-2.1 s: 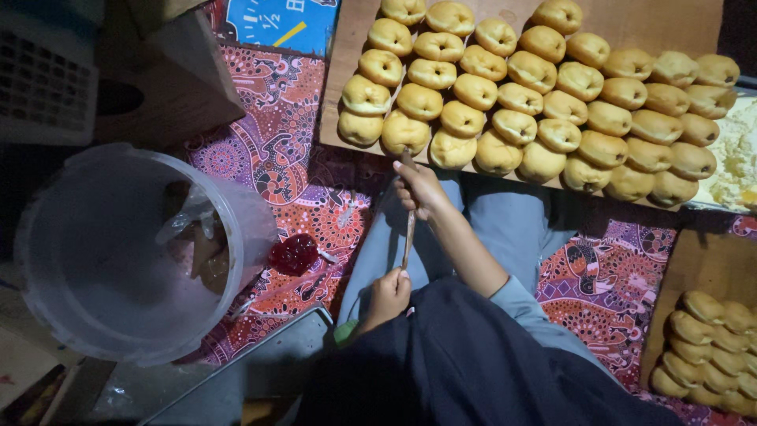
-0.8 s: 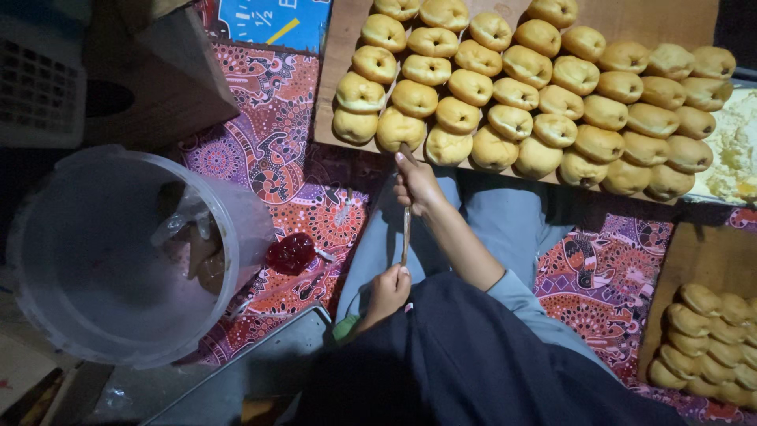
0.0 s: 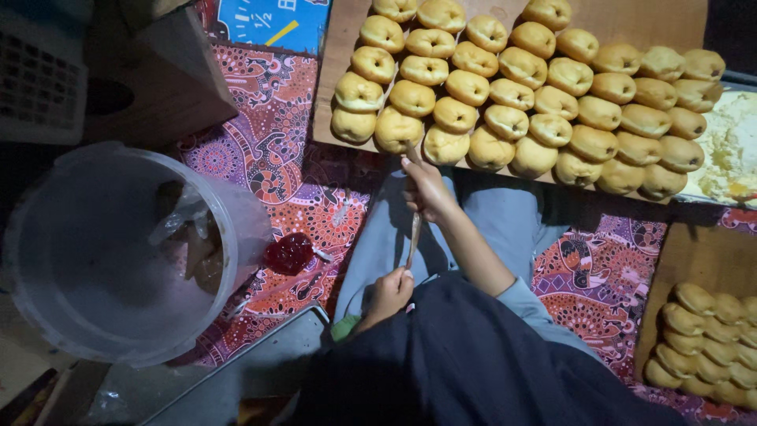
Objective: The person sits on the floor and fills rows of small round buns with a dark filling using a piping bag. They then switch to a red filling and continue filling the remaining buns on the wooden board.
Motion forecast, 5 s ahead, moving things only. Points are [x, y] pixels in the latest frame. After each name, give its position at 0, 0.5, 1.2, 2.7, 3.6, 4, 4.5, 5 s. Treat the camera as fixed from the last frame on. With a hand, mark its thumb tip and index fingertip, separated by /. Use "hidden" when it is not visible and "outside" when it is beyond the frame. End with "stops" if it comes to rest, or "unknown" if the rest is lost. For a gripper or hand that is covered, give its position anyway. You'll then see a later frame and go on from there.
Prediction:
thin, nearly empty chocolate piping bag: [416, 225] [454, 193] [456, 191] [456, 190] [455, 176] [463, 170] [462, 160] [464, 147]
left hand: [408, 273]/[407, 279] [455, 242]/[451, 246] [457, 234]/[451, 241] [459, 242]/[458, 247] [442, 217]/[448, 222] [443, 238]/[449, 239] [440, 215]/[444, 216] [453, 194]/[454, 193]
right hand: [405, 161]/[409, 174] [425, 129]/[439, 131] [425, 124]/[442, 128] [425, 136]/[427, 137] [457, 143]/[454, 161] [468, 126]/[464, 147] [446, 109]/[443, 123] [437, 91]/[446, 106]

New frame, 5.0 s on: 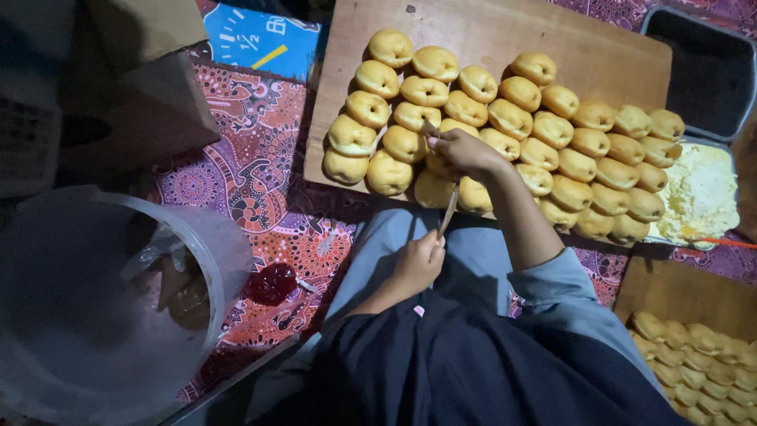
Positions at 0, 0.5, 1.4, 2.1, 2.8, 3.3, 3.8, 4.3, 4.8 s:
thin, nearly empty chocolate piping bag: [453, 198] [454, 189] [451, 186] [454, 187] [450, 202] [438, 185] [480, 213] [518, 261] [527, 263]
left hand: [440, 244]/[440, 242] [452, 236]/[450, 240] [463, 244]/[465, 242] [469, 250]/[470, 250] [460, 264]/[460, 268] [436, 270]/[439, 282] [447, 300]/[452, 313] [458, 324]/[462, 333] [484, 320]/[479, 323]
right hand: [429, 139]/[437, 155] [428, 130]/[434, 144] [423, 125]/[427, 139] [422, 127]/[430, 138] [443, 168]/[429, 176] [443, 263]/[429, 265] [468, 264]/[466, 273] [528, 256]/[520, 266] [501, 311]/[490, 318]

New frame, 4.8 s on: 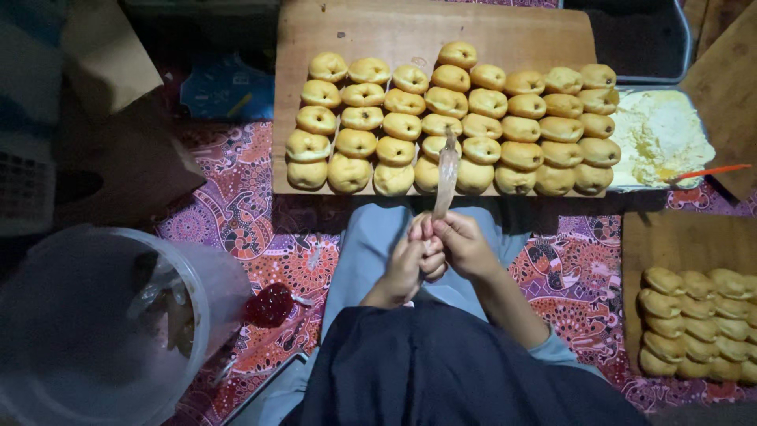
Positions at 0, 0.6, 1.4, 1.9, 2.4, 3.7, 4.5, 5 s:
thin, nearly empty chocolate piping bag: [447, 178] [457, 185] [388, 183] [387, 175] [391, 183] [408, 138] stops
left hand: [431, 244]/[427, 247] [428, 266]/[431, 274] [390, 243]/[394, 253] [391, 231]/[394, 239] [403, 246]/[405, 255] [418, 178]/[423, 185] [429, 181]/[434, 189] [430, 178]/[434, 189]
right hand: [434, 223]/[429, 234] [448, 184]/[451, 188] [379, 137]/[380, 145] [374, 122]/[375, 131] [373, 127]/[357, 131] [379, 94]/[381, 82] [367, 100]/[373, 90] [372, 88]/[377, 88]

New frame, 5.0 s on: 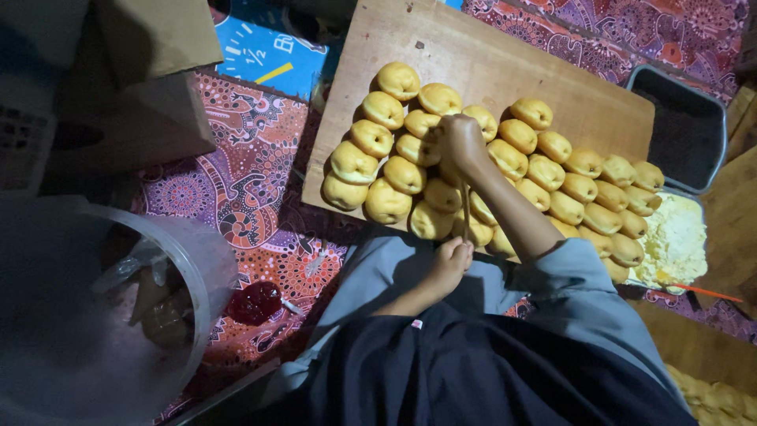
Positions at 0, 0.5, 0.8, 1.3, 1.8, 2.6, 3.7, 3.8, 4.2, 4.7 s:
thin, nearly empty chocolate piping bag: [465, 195] [454, 188] [454, 188] [433, 190] [368, 218] [256, 308] hidden hidden hidden [326, 279]
full chocolate piping bag: [149, 295] [149, 295] [149, 295] [149, 295] [149, 295] [149, 295] [140, 291] [144, 300] [147, 288] [162, 314]
left hand: [468, 244]/[468, 257] [468, 250]/[474, 256] [465, 256]/[471, 260] [440, 270]/[440, 278] [348, 324]/[352, 321] [231, 412]/[217, 394] [148, 284]/[131, 278] [154, 291]/[135, 282] [187, 289]/[150, 262] [207, 266]/[201, 256]
right hand: [440, 130]/[445, 133] [431, 131]/[436, 129] [434, 127]/[439, 129] [448, 145]/[440, 152] [394, 279]/[384, 281] [363, 301]/[359, 302] [329, 233]/[326, 223] [331, 228]/[331, 227] [330, 244]/[332, 246] [339, 248]/[339, 250]

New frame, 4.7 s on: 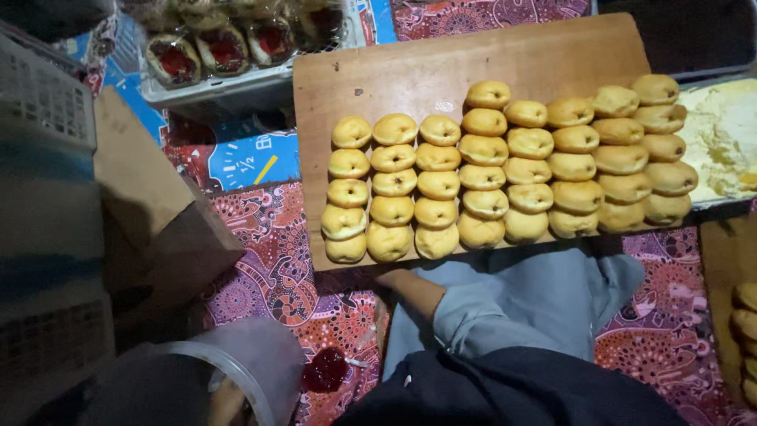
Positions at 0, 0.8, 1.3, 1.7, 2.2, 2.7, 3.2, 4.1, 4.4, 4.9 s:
full chocolate piping bag: [238, 414] outside outside [503, 386] [506, 383] [514, 390] [512, 394] [511, 394] [500, 391] [417, 420]
small dark scissors with pink trim: hidden [478, 323] [478, 355] [513, 351] [561, 345] [559, 362] [554, 373] [589, 339] [625, 337] hidden
left hand: [261, 358]/[257, 350] outside outside/[507, 421] [495, 353]/[493, 346] [498, 356]/[500, 347] [511, 367]/[510, 363] [509, 369]/[508, 363] [508, 369]/[506, 364] [510, 386]/[494, 366] [403, 401]/[385, 392]
right hand: [377, 294]/[379, 295] [481, 324]/[482, 320] [479, 361]/[462, 345] [495, 363]/[481, 347] [570, 348]/[549, 323] [562, 385]/[542, 345] [566, 399]/[543, 364] [588, 351]/[571, 330] [625, 334]/[646, 317] outside/[399, 399]

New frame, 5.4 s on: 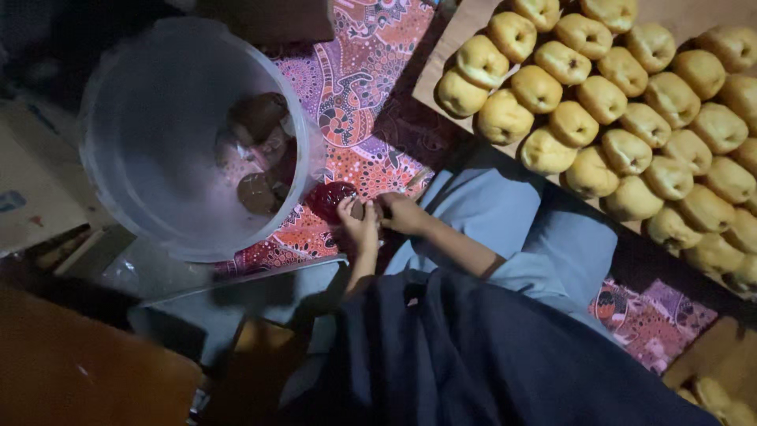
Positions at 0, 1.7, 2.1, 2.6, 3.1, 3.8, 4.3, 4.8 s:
darker wooden board of sandwich buns: [721, 385] [713, 425] [686, 412] [690, 425] [663, 415] [639, 417] outside [745, 315]
left hand: [369, 201]/[352, 196] [729, 344]/outside [743, 325]/[728, 303] outside outside outside outside [746, 219]/[697, 232]
right hand: [379, 220]/[377, 197] [663, 400]/[658, 405] outside outside outside outside outside outside

